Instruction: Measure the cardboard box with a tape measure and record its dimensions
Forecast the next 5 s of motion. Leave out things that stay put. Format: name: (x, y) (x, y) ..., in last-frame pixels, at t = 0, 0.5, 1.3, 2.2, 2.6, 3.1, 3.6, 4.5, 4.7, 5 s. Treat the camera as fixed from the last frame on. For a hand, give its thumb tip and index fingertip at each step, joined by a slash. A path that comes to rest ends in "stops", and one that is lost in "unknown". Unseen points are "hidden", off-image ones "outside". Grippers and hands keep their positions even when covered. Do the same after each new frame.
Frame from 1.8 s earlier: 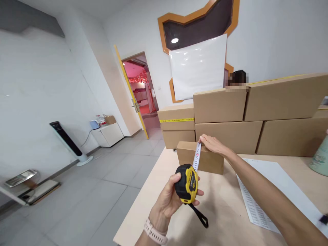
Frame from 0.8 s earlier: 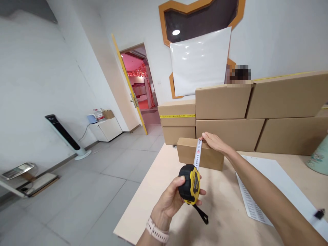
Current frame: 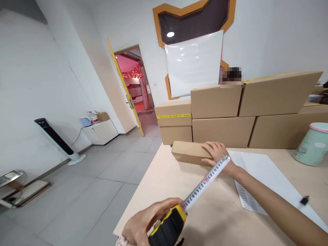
yellow and black tape measure: (168, 228) (165, 228) (187, 213) (180, 200) stops
small cardboard box with shipping label: (196, 154) (200, 166) stops
black and clear pen: (302, 204) (302, 204) (302, 204) (305, 206) (304, 210) (302, 209) (297, 207) stops
left hand: outside/(184, 204) outside/(180, 210) (175, 228)/(193, 195) outside/(277, 221) outside/(272, 219) unknown
right hand: (203, 159)/(202, 147) (233, 188)/(224, 181) (258, 196)/(256, 197) (291, 189)/(286, 195) (263, 188)/(267, 194) (266, 196)/(279, 209) stops

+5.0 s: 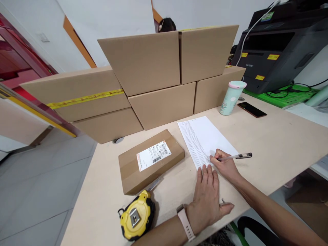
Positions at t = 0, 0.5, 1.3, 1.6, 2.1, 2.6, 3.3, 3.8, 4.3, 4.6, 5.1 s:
yellow and black tape measure: (137, 217) (137, 217) (137, 217) (137, 217) (137, 217) (137, 217) (137, 217) (137, 217) (141, 217) (125, 236) (134, 169)
black and clear pen: (232, 157) (233, 157) (232, 156) (233, 156) (233, 156) (234, 156) (237, 156) (213, 160) stops

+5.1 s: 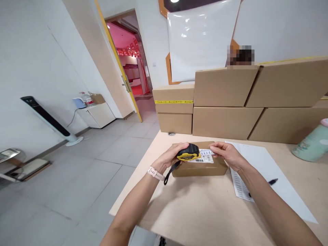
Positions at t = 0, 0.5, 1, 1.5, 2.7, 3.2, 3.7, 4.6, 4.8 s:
yellow and black tape measure: (188, 153) (164, 156) (160, 152) (161, 151) (159, 152) (157, 152) stops
left hand: (190, 143)/(191, 148) (164, 146)/(166, 153) (161, 142)/(163, 148) (161, 143)/(164, 146) (158, 144)/(160, 146) stops
right hand: (209, 147)/(209, 148) (218, 148)/(219, 146) (218, 148)/(220, 147) (217, 148)/(216, 147) (216, 152)/(215, 155) stops

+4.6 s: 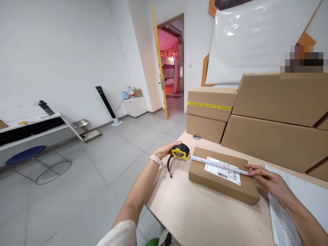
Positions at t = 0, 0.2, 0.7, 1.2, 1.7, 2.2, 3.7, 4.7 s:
yellow and black tape measure: (180, 152) (180, 152) (180, 152) (181, 173) (227, 230) (232, 229) (205, 223) (205, 223)
left hand: (183, 144)/(184, 147) (182, 144)/(184, 147) (182, 143)/(184, 147) (178, 163)/(184, 169) (231, 237)/(234, 212) (233, 223)/(232, 212) (203, 212)/(215, 199) (203, 212)/(216, 201)
right hand: (253, 174)/(250, 177) (253, 175)/(250, 177) (253, 174)/(250, 177) (295, 165)/(277, 158) (230, 149)/(225, 146) (221, 154)/(220, 156) (225, 158)/(225, 160) unknown

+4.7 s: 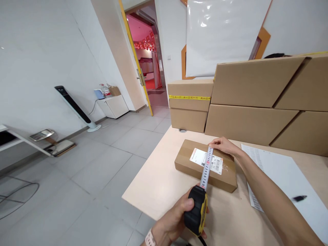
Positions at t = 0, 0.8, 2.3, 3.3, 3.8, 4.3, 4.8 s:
yellow and black tape measure: (196, 210) (196, 210) (169, 176) (191, 189) (193, 193) (192, 200) (193, 201)
small cardboard box with shipping label: (206, 165) (206, 165) (206, 164) (207, 149) stops
left hand: (193, 201)/(204, 187) (193, 201)/(204, 187) (166, 173)/(171, 164) (184, 173)/(202, 174) (187, 177)/(204, 180) (186, 182)/(205, 184) (185, 184)/(205, 186)

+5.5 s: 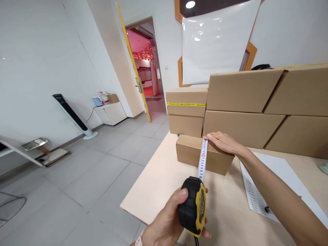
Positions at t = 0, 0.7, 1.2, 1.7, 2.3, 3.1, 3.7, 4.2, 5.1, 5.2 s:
yellow and black tape measure: (193, 206) (193, 206) (193, 206) (182, 211) (191, 190) (188, 184) stops
black and clear pen: (271, 208) (271, 208) (271, 208) (271, 208) (281, 201) outside outside (320, 223) stops
left hand: (185, 188)/(204, 190) (185, 188)/(204, 190) (186, 189)/(204, 190) (178, 241)/(190, 180) (185, 198)/(197, 170) outside/(287, 234) outside/(278, 225) outside/(278, 223) stops
right hand: (208, 135)/(203, 141) (208, 135)/(204, 141) (208, 135)/(204, 141) (241, 158)/(238, 155) (279, 191)/(287, 194) (325, 206)/(296, 199) (277, 199)/(292, 218) (274, 201)/(287, 218) stops

